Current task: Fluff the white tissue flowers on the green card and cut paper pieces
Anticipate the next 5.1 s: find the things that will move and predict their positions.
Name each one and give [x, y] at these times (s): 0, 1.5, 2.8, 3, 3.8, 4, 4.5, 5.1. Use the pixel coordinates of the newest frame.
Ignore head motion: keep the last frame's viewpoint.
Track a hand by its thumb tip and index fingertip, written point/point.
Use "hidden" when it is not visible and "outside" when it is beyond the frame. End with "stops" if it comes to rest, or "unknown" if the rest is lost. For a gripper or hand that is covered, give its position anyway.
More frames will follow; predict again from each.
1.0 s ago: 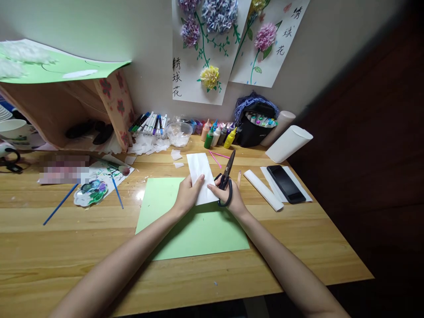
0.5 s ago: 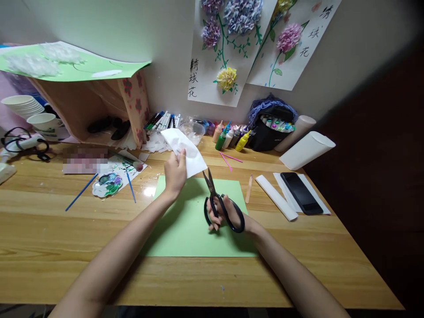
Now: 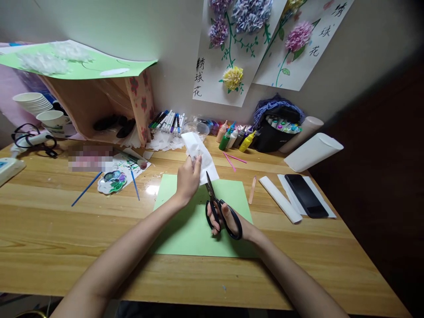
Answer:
folded white tissue sheet: [200, 157] [198, 157] [205, 162] [206, 164] [201, 169] [201, 170] [205, 173] [207, 176]
left hand: [200, 158]/[197, 168] [193, 154]/[193, 164] [202, 162]/[201, 171] [204, 163]/[204, 172] [196, 157]/[198, 166] [197, 158]/[197, 169] [201, 161]/[200, 171] [205, 162]/[203, 174]
right hand: [224, 204]/[208, 216] [216, 205]/[215, 212] [218, 202]/[213, 209] [223, 202]/[211, 211] [212, 205]/[213, 212] [217, 204]/[210, 213] [214, 202]/[207, 210] [218, 202]/[211, 210]

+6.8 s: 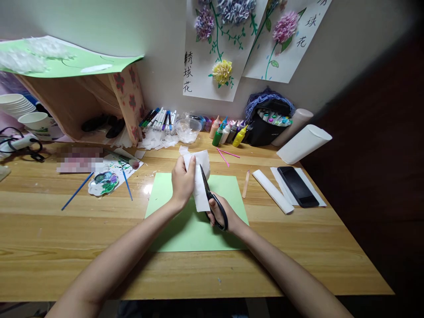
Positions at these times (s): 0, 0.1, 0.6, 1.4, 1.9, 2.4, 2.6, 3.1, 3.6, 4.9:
black scissors: [211, 195] [211, 195] [211, 195] [212, 189] [202, 180] [196, 173] [197, 173] [217, 182] [239, 180] [199, 186]
folded white tissue sheet: [199, 179] [200, 180] [202, 181] [202, 183] [191, 175] [185, 172] [186, 173] [196, 179] [206, 203] [188, 158]
left hand: [194, 157]/[192, 167] [195, 158]/[192, 168] [197, 160]/[194, 170] [199, 156]/[196, 167] [187, 144]/[182, 160] [182, 141]/[176, 157] [182, 142]/[176, 157] [198, 151]/[191, 164] [219, 176]/[217, 190] [189, 156]/[180, 168]
right hand: [209, 200]/[203, 206] [211, 200]/[201, 206] [208, 199]/[201, 204] [211, 196]/[203, 198] [199, 187]/[191, 188] [193, 179]/[184, 180] [192, 180]/[187, 182] [213, 185]/[211, 192] [225, 182]/[228, 185] [199, 177]/[193, 194]

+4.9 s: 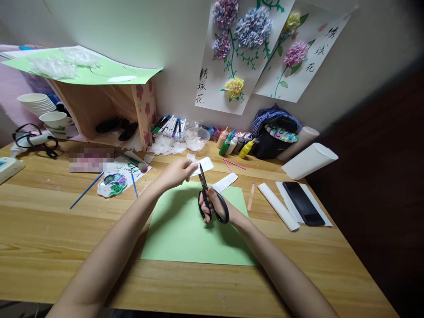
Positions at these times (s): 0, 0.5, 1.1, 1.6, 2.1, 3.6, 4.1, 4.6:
black scissors: [208, 195] [208, 198] [204, 202] [205, 205] [223, 189] [204, 204] [204, 204] [215, 193]
folded white tissue sheet: [199, 167] [200, 171] [196, 178] [188, 184] [199, 186] [196, 174] [196, 179] [201, 189]
left hand: [200, 164]/[190, 176] [201, 167]/[191, 176] [205, 175]/[193, 184] [201, 181]/[185, 188] [199, 188]/[188, 190] [200, 174]/[188, 180] [201, 180]/[190, 185] [213, 187]/[197, 192]
right hand: [209, 186]/[200, 203] [204, 198]/[203, 208] [201, 201]/[198, 212] [208, 192]/[195, 210] [213, 184]/[213, 191] [200, 204]/[197, 213] [200, 204]/[197, 215] [209, 190]/[205, 202]

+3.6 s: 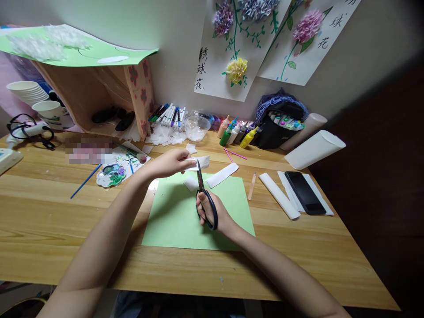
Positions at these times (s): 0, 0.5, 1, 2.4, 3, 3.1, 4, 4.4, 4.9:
black scissors: [203, 193] [202, 193] [215, 182] [207, 188] [207, 188] [205, 190] [265, 159] [258, 160] [242, 166]
folded white tissue sheet: [194, 163] [195, 168] [199, 178] [201, 159] [198, 163] [195, 165] hidden hidden hidden
narrow white tissue strip: [223, 175] [223, 175] [223, 175] [223, 175] [223, 175] [223, 175] [228, 170] [222, 172] [207, 177]
left hand: [198, 163]/[187, 169] [200, 169]/[188, 174] [212, 176]/[196, 181] [205, 158]/[192, 164] [205, 165]/[195, 169] [203, 169]/[193, 171] [221, 175]/[219, 173] [220, 174]/[213, 176] [216, 178]/[208, 183]
right hand: [198, 193]/[196, 202] [198, 193]/[196, 204] [207, 179]/[203, 191] [204, 189]/[202, 197] [202, 190]/[200, 199] [198, 193]/[201, 202] [275, 139]/[252, 162] [237, 164]/[249, 166] [220, 172]/[231, 172]

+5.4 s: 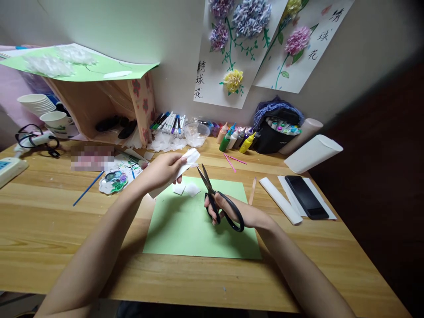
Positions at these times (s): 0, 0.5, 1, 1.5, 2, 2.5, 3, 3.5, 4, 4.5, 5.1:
black scissors: [215, 197] [213, 195] [212, 195] [210, 194] [207, 197] [213, 190] [219, 188] [208, 197] [208, 197] [208, 197] [230, 179]
narrow white tissue strip: [180, 168] [180, 180] [184, 179] [183, 172] [178, 178] [188, 190] [186, 165] [192, 169] [189, 171] [188, 173] [203, 179]
left hand: [190, 160]/[182, 171] [196, 165]/[186, 177] [196, 174]/[182, 181] [192, 170]/[181, 177] [192, 176]/[180, 183] [201, 186]/[190, 193] [184, 168]/[171, 174] [191, 172]/[177, 178] [191, 173]/[178, 179] [190, 176]/[178, 182] [206, 185]/[193, 188]
right hand: [213, 193]/[207, 208] [212, 193]/[210, 207] [218, 192]/[207, 210] [207, 196]/[208, 205] [204, 199]/[205, 209] [204, 189]/[205, 200] [226, 178]/[206, 193] [214, 193]/[202, 208] [212, 196]/[201, 209] [204, 200]/[204, 209] [217, 179]/[218, 188]

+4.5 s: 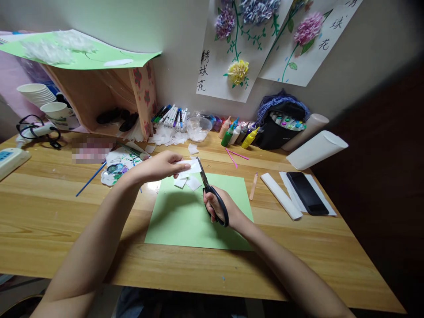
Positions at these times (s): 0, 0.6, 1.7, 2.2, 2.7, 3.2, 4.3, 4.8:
black scissors: [209, 190] [233, 173] [210, 189] [209, 190] [208, 190] [210, 194] [243, 173] [243, 173]
narrow white tissue strip: [189, 166] [205, 172] [201, 159] [197, 160] [196, 164] [186, 173] hidden hidden
left hand: [192, 169]/[180, 174] [207, 178]/[195, 181] [201, 164]/[191, 170] [199, 159]/[191, 167] [200, 164]/[190, 171] [191, 179]/[180, 183] [205, 179]/[206, 176] [269, 292]/[272, 262]
right hand: [206, 193]/[205, 202] [219, 172]/[220, 181] [212, 190]/[203, 202] [209, 193]/[204, 202] [206, 195]/[204, 202] [211, 179]/[204, 201] [211, 178]/[209, 176] [209, 179]/[209, 176]

